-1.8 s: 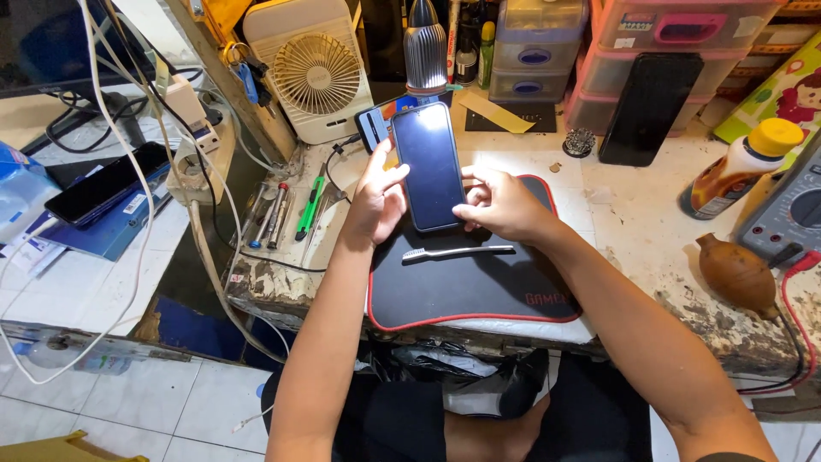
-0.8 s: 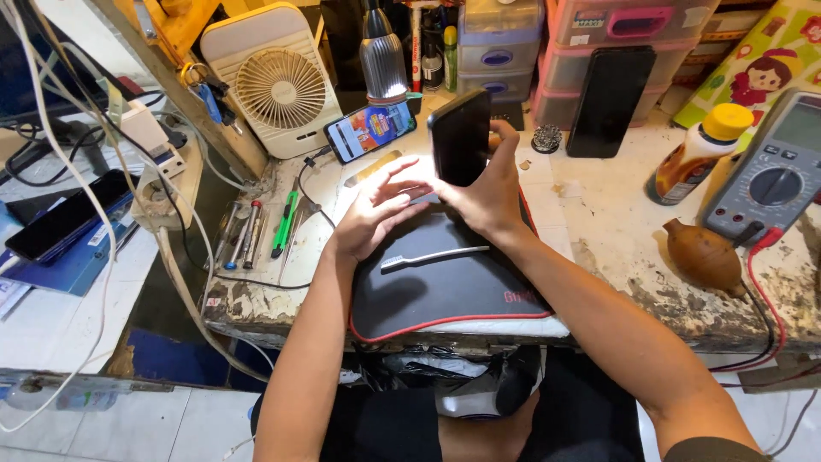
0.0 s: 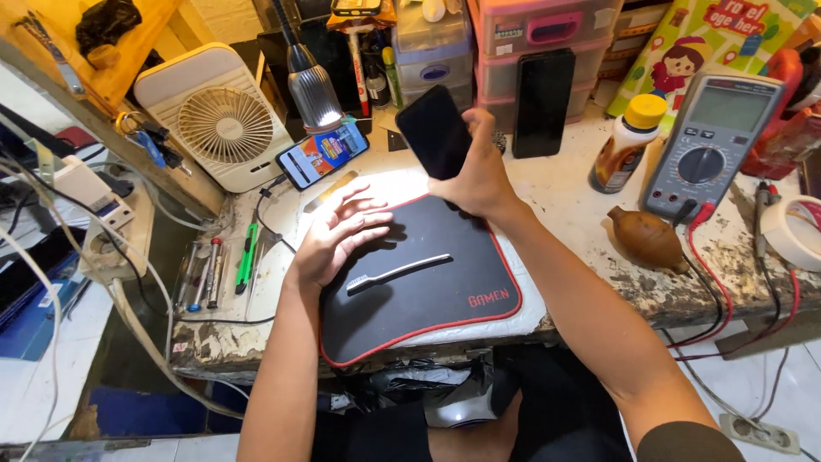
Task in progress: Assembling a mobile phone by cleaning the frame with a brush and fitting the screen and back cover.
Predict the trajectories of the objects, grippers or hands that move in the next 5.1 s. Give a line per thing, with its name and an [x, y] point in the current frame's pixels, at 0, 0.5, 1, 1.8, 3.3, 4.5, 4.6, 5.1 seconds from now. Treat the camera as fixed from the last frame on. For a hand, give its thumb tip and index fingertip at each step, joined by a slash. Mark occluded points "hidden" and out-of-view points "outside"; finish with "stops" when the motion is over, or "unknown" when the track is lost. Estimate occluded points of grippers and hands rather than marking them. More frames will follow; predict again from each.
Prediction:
black smartphone with light-edged frame: [435, 133] [381, 189] stops
left hand: [362, 217]/[368, 185] [338, 194]/[342, 168] [339, 194]/[345, 168] [339, 195]/[345, 169] [335, 200]/[341, 174] [329, 190]/[335, 167] [329, 190]/[333, 163] [339, 192]/[340, 164]
right hand: [429, 184]/[465, 116] [393, 221]/[393, 160] [392, 221]/[395, 162] [392, 222]/[394, 163] [387, 222]/[401, 165] [390, 199]/[380, 164] [391, 194]/[382, 166] [375, 184]/[382, 163]

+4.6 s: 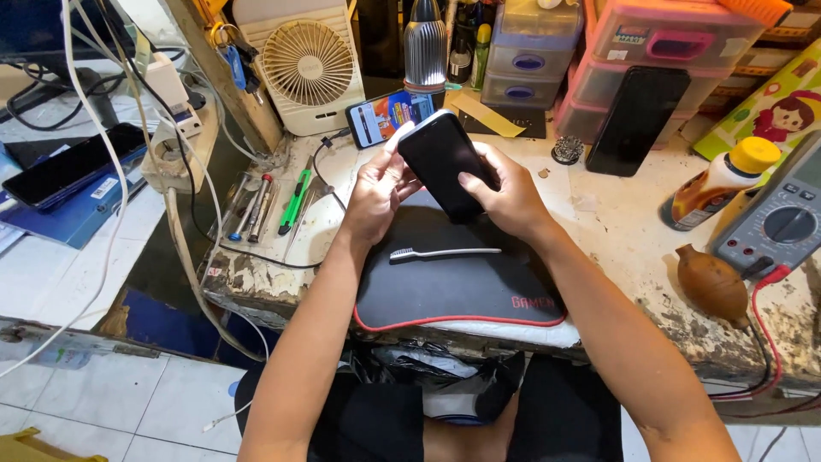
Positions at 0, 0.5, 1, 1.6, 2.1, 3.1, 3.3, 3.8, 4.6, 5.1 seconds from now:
left hand: [400, 155]/[410, 130] [409, 160]/[415, 132] [410, 163]/[416, 137] [405, 157]/[414, 133] [414, 161]/[417, 135] [433, 183]/[427, 140] [432, 183]/[425, 140] [431, 182]/[426, 143] [433, 183]/[428, 142] [436, 189]/[425, 140]
right hand: [462, 175]/[459, 145] [450, 161]/[462, 141] [452, 155]/[466, 151] [475, 151]/[458, 138] [467, 156]/[462, 141] [470, 170]/[461, 144] [477, 166]/[464, 145] [489, 161]/[472, 174] [470, 195]/[467, 146] [476, 172]/[468, 149]

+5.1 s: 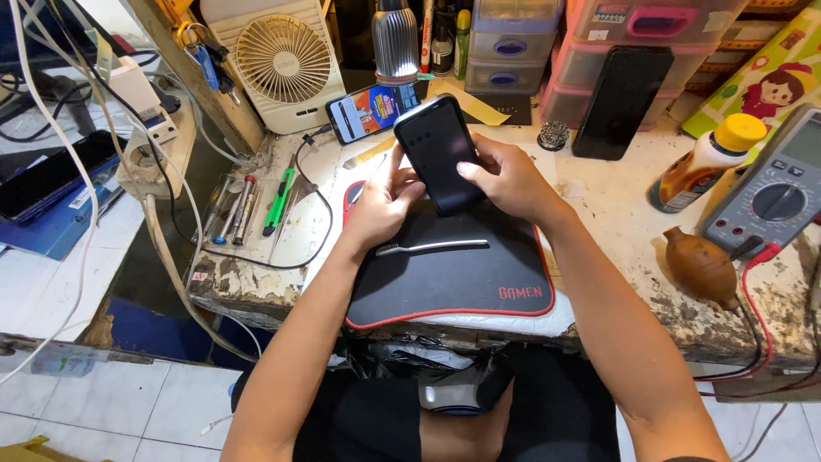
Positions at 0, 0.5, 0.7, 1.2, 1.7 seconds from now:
black smartphone with light-edged frame: [440, 154] [474, 108] [501, 78] [526, 66] [528, 55]
left hand: [420, 183]/[407, 134] [449, 129]/[447, 95] [472, 96]/[475, 61] [500, 69]/[508, 41] [495, 56]/[496, 36]
right hand: [458, 165]/[450, 141] [545, 110]/[538, 85] [596, 104]/[583, 72] [631, 100]/[610, 73] [631, 100]/[601, 82]

